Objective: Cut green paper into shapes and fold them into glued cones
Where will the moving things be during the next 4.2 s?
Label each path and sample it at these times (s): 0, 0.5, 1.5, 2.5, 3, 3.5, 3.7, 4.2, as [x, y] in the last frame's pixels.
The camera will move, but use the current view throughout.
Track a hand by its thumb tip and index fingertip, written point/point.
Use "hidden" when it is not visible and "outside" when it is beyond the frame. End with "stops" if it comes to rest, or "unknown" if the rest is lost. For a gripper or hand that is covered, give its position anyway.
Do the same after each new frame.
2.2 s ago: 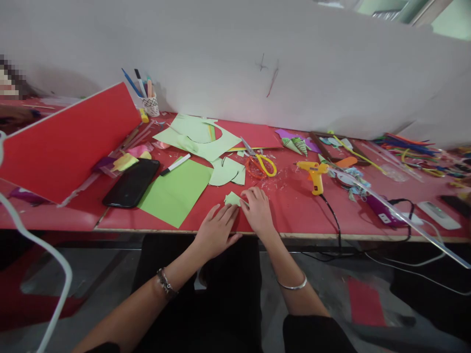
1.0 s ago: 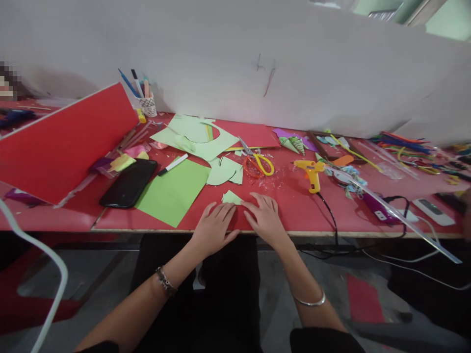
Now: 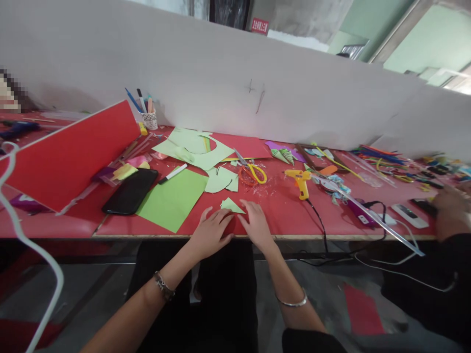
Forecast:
folded light green paper cone: [232, 206] [231, 192] [198, 154] [185, 152] stops
yellow and orange scissors: [249, 168] [249, 168] [244, 162] [233, 158] [224, 167] stops
left hand: [233, 233]/[235, 217] [223, 212]/[223, 203] [201, 158]/[198, 166] [191, 155]/[186, 162] [186, 152]/[184, 160] stops
right hand: [242, 214]/[239, 202] [235, 201]/[237, 198] [231, 168]/[232, 168] [233, 167]/[236, 172] [222, 177]/[229, 175] [220, 180]/[229, 178] stops

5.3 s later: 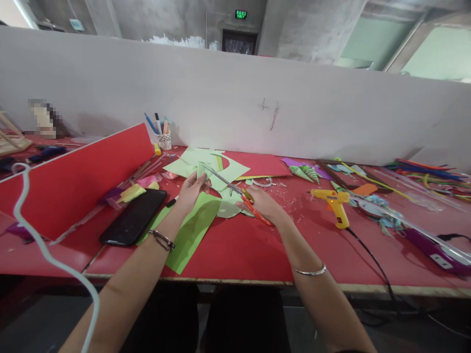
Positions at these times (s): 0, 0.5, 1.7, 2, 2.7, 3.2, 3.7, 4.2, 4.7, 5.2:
right hand: [235, 203]/[248, 203] [236, 203]/[250, 204] [236, 205]/[248, 203] [236, 204]/[251, 207] [234, 205]/[247, 204] [235, 203]/[251, 206] [241, 195]/[252, 197] [235, 203]/[244, 193] [234, 205]/[245, 196] [234, 206]/[245, 200]

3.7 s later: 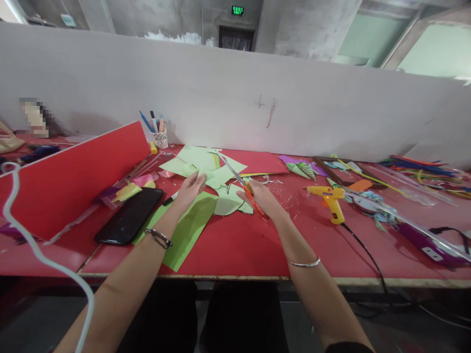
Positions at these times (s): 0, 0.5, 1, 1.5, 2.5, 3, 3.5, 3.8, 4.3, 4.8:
folded light green paper cone: [200, 171] [197, 169] [196, 169] [196, 168] [196, 169] [196, 168] [197, 170] [195, 173] [210, 190] [214, 190]
yellow and orange scissors: [241, 182] [236, 185] [234, 190] [235, 190] [234, 191] [234, 191] [237, 185] [240, 182] [251, 186] [255, 189]
right hand: [237, 193]/[248, 195] [231, 200]/[241, 191] [230, 203]/[241, 193] [230, 203]/[242, 197] [229, 202]/[243, 203] [229, 200]/[243, 205] [233, 197]/[243, 196] [236, 192]/[246, 188] [250, 191]/[263, 185] [240, 187]/[241, 181]

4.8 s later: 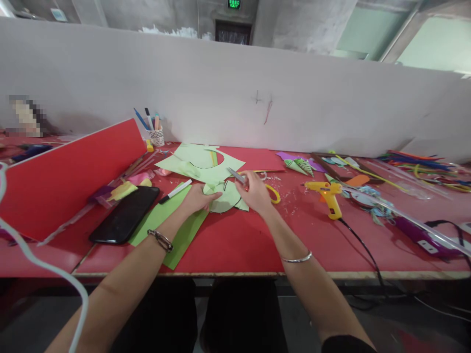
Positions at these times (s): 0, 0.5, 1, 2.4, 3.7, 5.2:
folded light green paper cone: [211, 187] [217, 189] [221, 185] [226, 185] [225, 183] [232, 181]
left hand: [221, 196]/[213, 203] [227, 196]/[221, 204] [225, 193]/[220, 208] [229, 199]/[225, 213] [228, 197]/[229, 212] [225, 194]/[224, 204]
right hand: [237, 184]/[239, 178] [223, 188]/[222, 190] [227, 182]/[225, 176] [220, 192]/[221, 193] [223, 189]/[218, 193] [227, 183]/[226, 187]

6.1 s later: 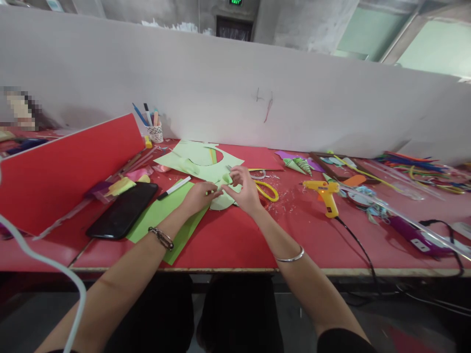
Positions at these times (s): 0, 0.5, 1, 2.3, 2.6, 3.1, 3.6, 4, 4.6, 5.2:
folded light green paper cone: [226, 180] [217, 190] hidden [220, 188] [218, 183] [208, 187] [208, 180] [209, 181] [208, 180] [206, 177]
left hand: [223, 192]/[217, 198] [217, 198]/[221, 195] [216, 201]/[221, 199] [225, 192]/[220, 191] [221, 184]/[218, 188] [209, 172]/[210, 180] [222, 184]/[221, 189] [214, 176]/[216, 183] [212, 176]/[214, 179] [207, 172]/[208, 174]
right hand: [223, 186]/[227, 172] [211, 201]/[214, 200] [208, 206]/[211, 203] [219, 194]/[218, 184] [226, 183]/[226, 177] [209, 198]/[211, 204] [214, 190]/[211, 197] [215, 189]/[212, 198] [218, 192]/[216, 200] [219, 189]/[219, 188]

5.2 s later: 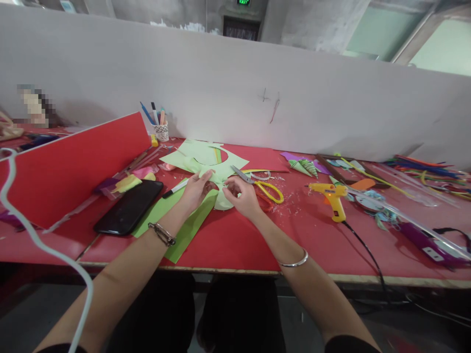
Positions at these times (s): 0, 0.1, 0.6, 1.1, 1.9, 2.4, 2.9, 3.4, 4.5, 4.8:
folded light green paper cone: [211, 176] [211, 177] [214, 180] [215, 182] [227, 186] [232, 182] [230, 183] [220, 186] [208, 207] [207, 203]
light green paper semicircle: [223, 203] [223, 203] [223, 203] [223, 203] [223, 203] [223, 203] [223, 203] [225, 201] [234, 218] [233, 242]
left hand: [212, 171]/[213, 173] [214, 172]/[214, 174] [215, 173]/[218, 172] [229, 189]/[231, 185] [225, 196]/[226, 204] [234, 198]/[225, 210] [233, 195]/[225, 210] [218, 180]/[214, 196] [201, 223]/[200, 210] [221, 241]/[226, 220]
right hand: [223, 189]/[224, 187] [223, 189]/[223, 190] [225, 190]/[225, 199] [225, 195]/[226, 200] [219, 191]/[221, 189] [224, 189]/[225, 186] [237, 175]/[231, 179] [221, 211]/[224, 187] [243, 201]/[234, 199] [252, 224]/[242, 224]

